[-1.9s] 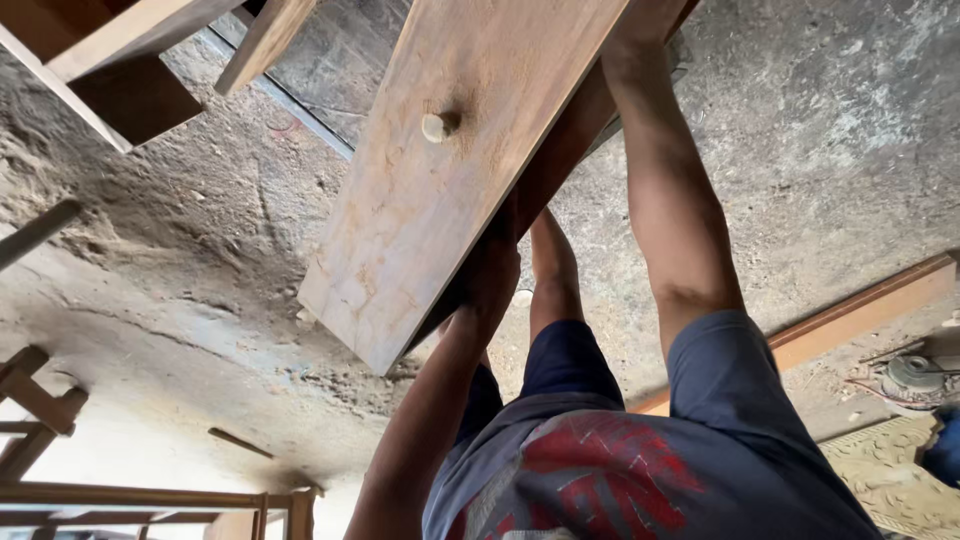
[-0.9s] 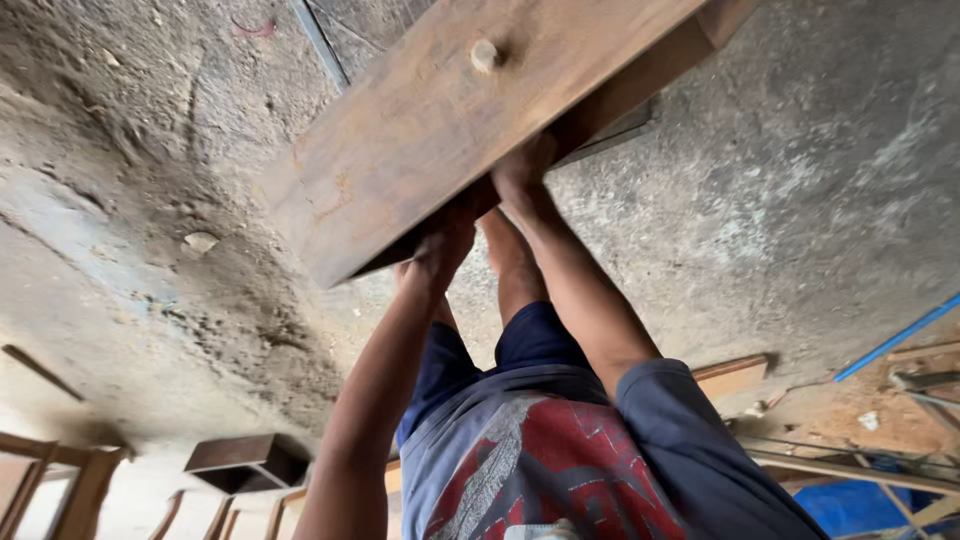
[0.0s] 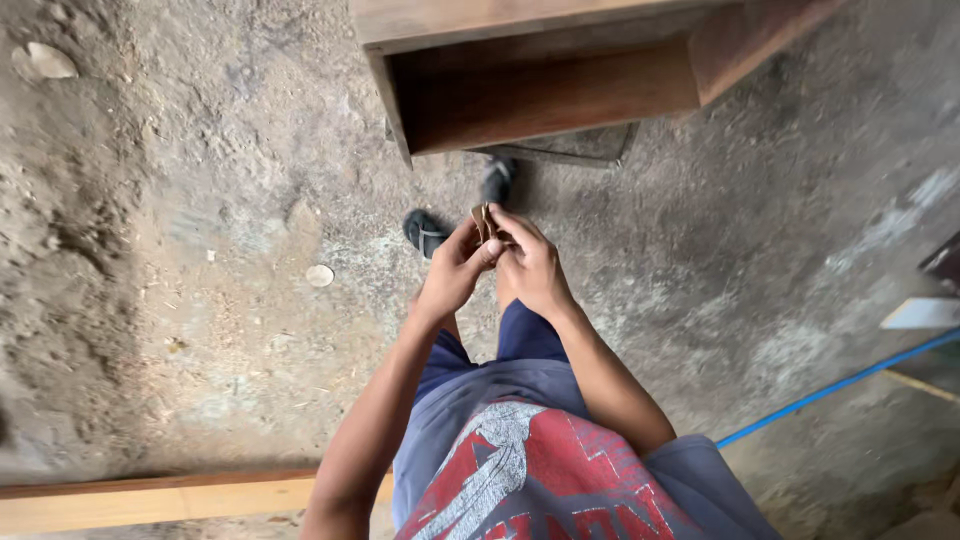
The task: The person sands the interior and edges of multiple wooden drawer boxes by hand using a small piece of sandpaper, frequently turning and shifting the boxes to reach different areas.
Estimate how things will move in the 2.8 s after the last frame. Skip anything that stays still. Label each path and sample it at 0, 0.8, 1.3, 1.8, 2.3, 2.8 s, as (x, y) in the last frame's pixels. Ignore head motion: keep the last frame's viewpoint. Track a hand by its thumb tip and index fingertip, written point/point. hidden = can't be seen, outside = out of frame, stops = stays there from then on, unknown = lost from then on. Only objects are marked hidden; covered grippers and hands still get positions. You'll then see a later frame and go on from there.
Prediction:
left hand: (502, 242)/(496, 225) (517, 256)/(489, 215) (480, 257)/(472, 220) (469, 229)/(466, 222) (463, 228)/(469, 205) (469, 229)/(457, 217)
right hand: (499, 245)/(495, 209) (506, 245)/(497, 210) (483, 216)/(475, 197) (477, 215)/(465, 200) (478, 222)/(476, 198) (495, 219)/(490, 196)

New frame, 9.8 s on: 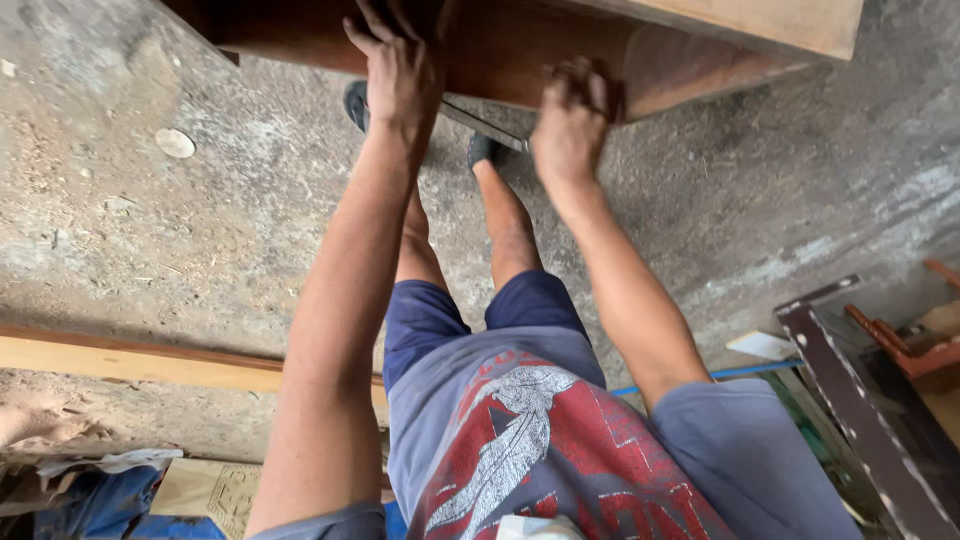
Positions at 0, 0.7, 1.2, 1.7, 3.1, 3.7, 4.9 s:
wooden drawer with knob: (533, 37) (570, 31) (584, 27) (585, 40) (593, 29) (567, 19) (488, 15)
small reddish sandpaper piece: (582, 81) (571, 110) (559, 83) (490, 62) (408, 51) (528, 40) hidden
left hand: (420, 44)/outside (425, 65)/(418, 49) (341, 60)/(336, 43) (345, 44)/(344, 52) (359, 37)/(354, 41) (335, 11)/(333, 17) (232, 18)/outside
right hand: (556, 96)/(559, 72) (561, 119)/(556, 90) (540, 106)/(525, 77) (465, 80)/(460, 74) (398, 45)/(408, 43) (510, 65)/(499, 44) (327, 18)/(334, 16)

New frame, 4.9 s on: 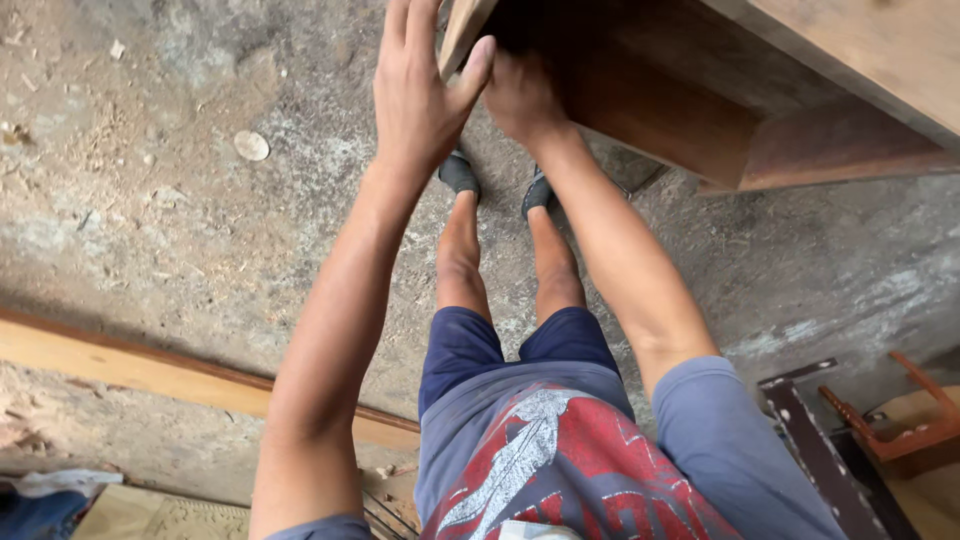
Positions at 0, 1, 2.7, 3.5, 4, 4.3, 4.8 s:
wooden drawer with knob: (705, 75) (686, 82) (770, 82) (861, 63) outside (800, 45) (770, 68)
small reddish sandpaper piece: hidden hidden hidden (592, 128) (617, 142) (565, 110) (579, 101)
left hand: (486, 42)/outside outside (559, 52)/outside (625, 52)/outside (621, 11)/outside (600, 15)/outside outside
right hand: (491, 65)/(491, 66) (764, 147)/(771, 145) unknown

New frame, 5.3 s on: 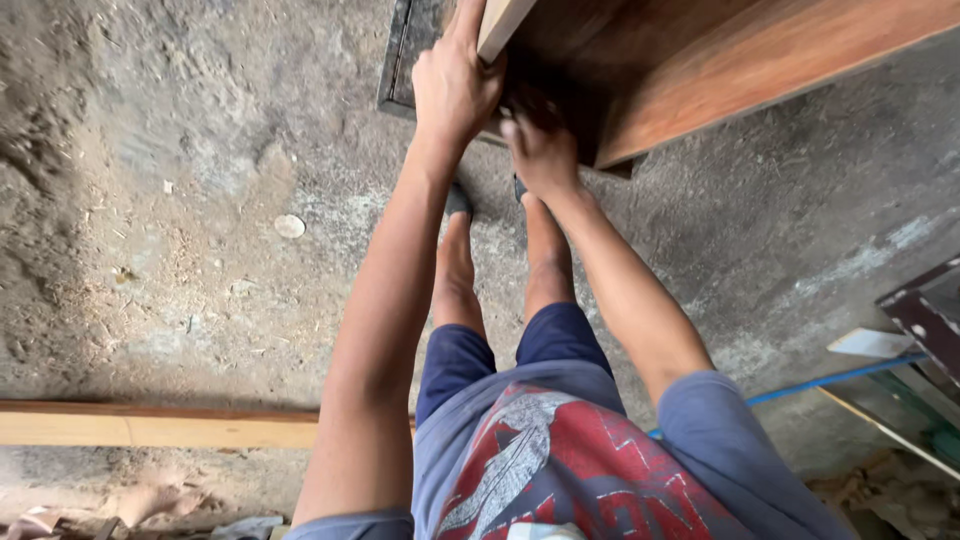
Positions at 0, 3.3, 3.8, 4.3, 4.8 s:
wooden drawer with knob: (667, 52) hidden (783, 75) (762, 228) (848, 84)
small reddish sandpaper piece: (514, 111) (478, 129) hidden hidden hidden
right hand: (514, 124)/(513, 108) (478, 153)/(473, 145) (740, 89)/(731, 113) (674, 166)/(679, 157) (692, 115)/(702, 111)

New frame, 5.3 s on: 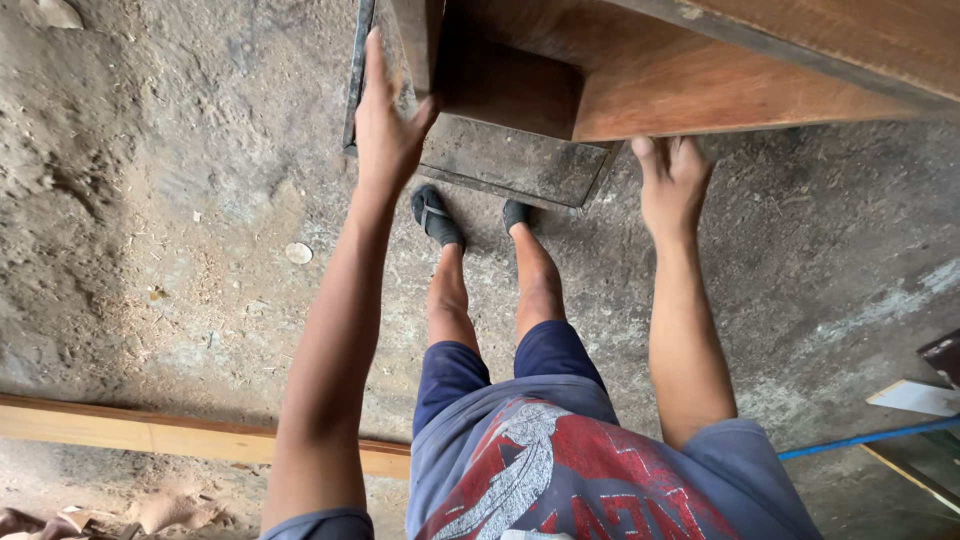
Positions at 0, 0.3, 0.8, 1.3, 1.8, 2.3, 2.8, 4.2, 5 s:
wooden drawer with knob: (645, 52) (608, 24) (608, 24) (608, 24) (608, 24) (608, 24) (608, 24) hidden (745, 109)
small reddish sandpaper piece: hidden (585, 200) (537, 183) (525, 183) (532, 185) (535, 198) (532, 213) hidden (515, 162)
left hand: (433, 95)/(386, 42) (509, 197)/(507, 180) (520, 187)/(507, 152) (506, 174)/(502, 161) (511, 184)/(510, 192) (531, 204)/(533, 182) (524, 204)/(523, 192) unknown
right hand: (635, 143)/(638, 144) (608, 189)/(597, 179) (544, 183)/(528, 176) (539, 205)/(555, 187) (553, 194)/(569, 169) (546, 204)/(557, 194) (550, 200)/(553, 187) (511, 81)/(505, 95) (505, 156)/(509, 150)

